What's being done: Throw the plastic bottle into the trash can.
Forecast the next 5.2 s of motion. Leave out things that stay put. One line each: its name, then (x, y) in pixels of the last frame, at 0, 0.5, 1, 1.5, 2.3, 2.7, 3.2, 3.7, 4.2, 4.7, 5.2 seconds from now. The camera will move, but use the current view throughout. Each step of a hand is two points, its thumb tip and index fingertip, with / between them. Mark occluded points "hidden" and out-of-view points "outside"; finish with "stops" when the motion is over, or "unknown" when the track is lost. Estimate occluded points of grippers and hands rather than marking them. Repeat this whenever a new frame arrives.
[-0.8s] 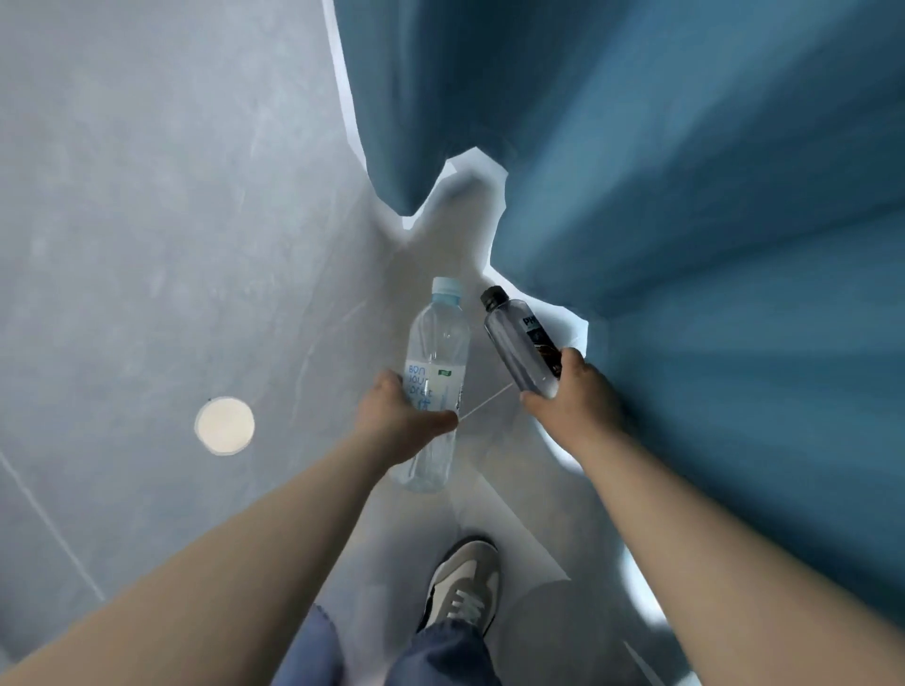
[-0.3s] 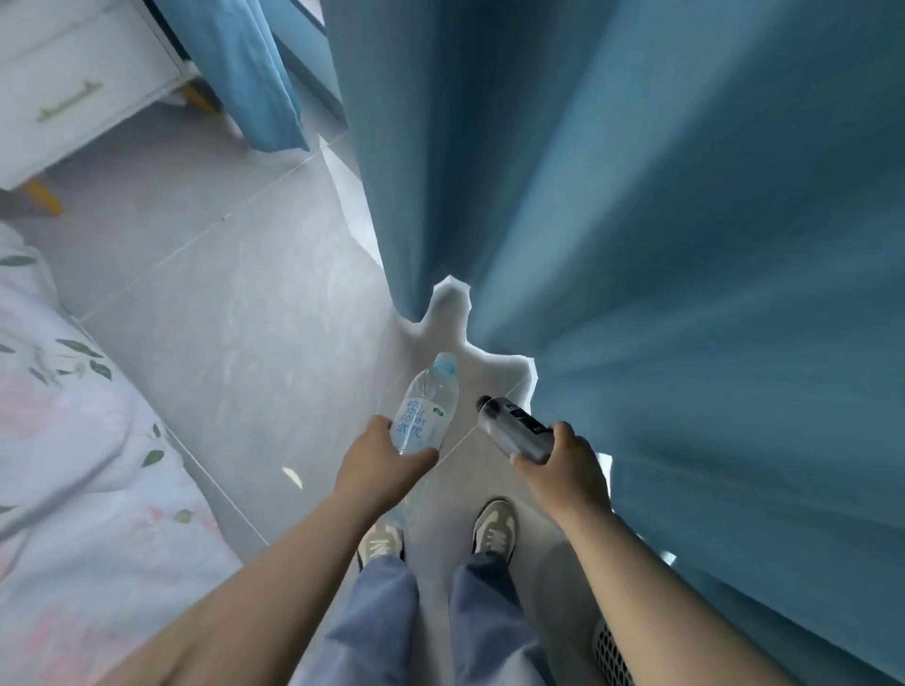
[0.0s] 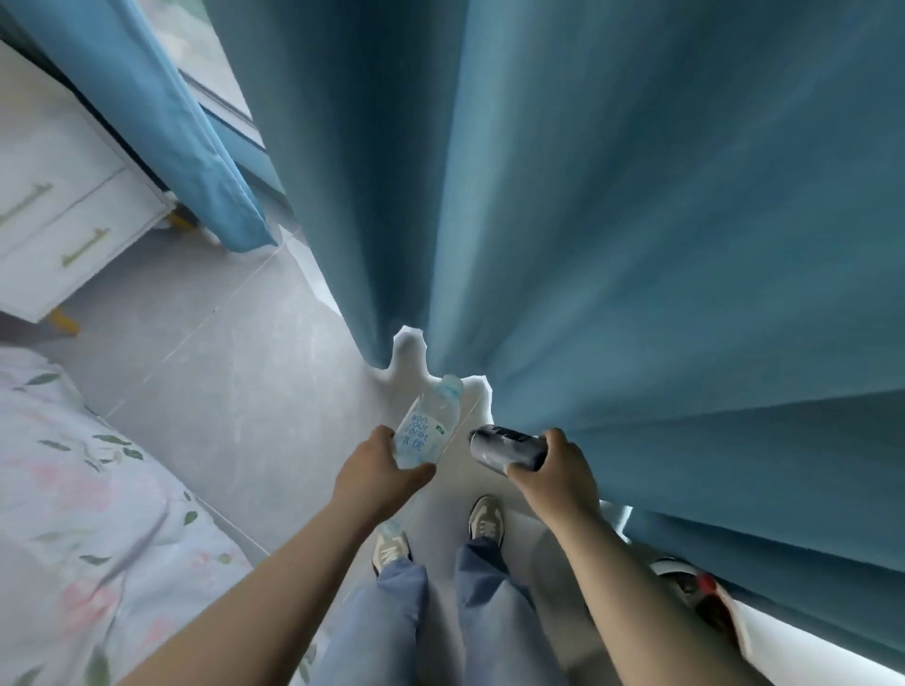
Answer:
clear plastic bottle with light blue cap: (420, 438) (602, 494) outside outside (768, 659) (743, 641) (713, 619) (710, 625) (711, 628) (706, 621) (701, 616)
dark plastic bottle with black cap: (506, 448) (733, 538) outside outside outside outside outside outside outside (690, 672) (648, 630)
left hand: (433, 463)/(400, 442) (622, 535)/(577, 465) outside/(898, 567) outside (760, 675)/(761, 627) (732, 649)/(744, 624) (713, 621)/(726, 610) (699, 633)/(723, 624) (704, 642)/(727, 627) (700, 632)/(721, 622) (716, 631)/(725, 620)
right hand: (517, 460)/(537, 446) (744, 560)/(788, 518) outside outside outside outside outside outside outside (669, 674)/(714, 675) (642, 654)/(665, 652)

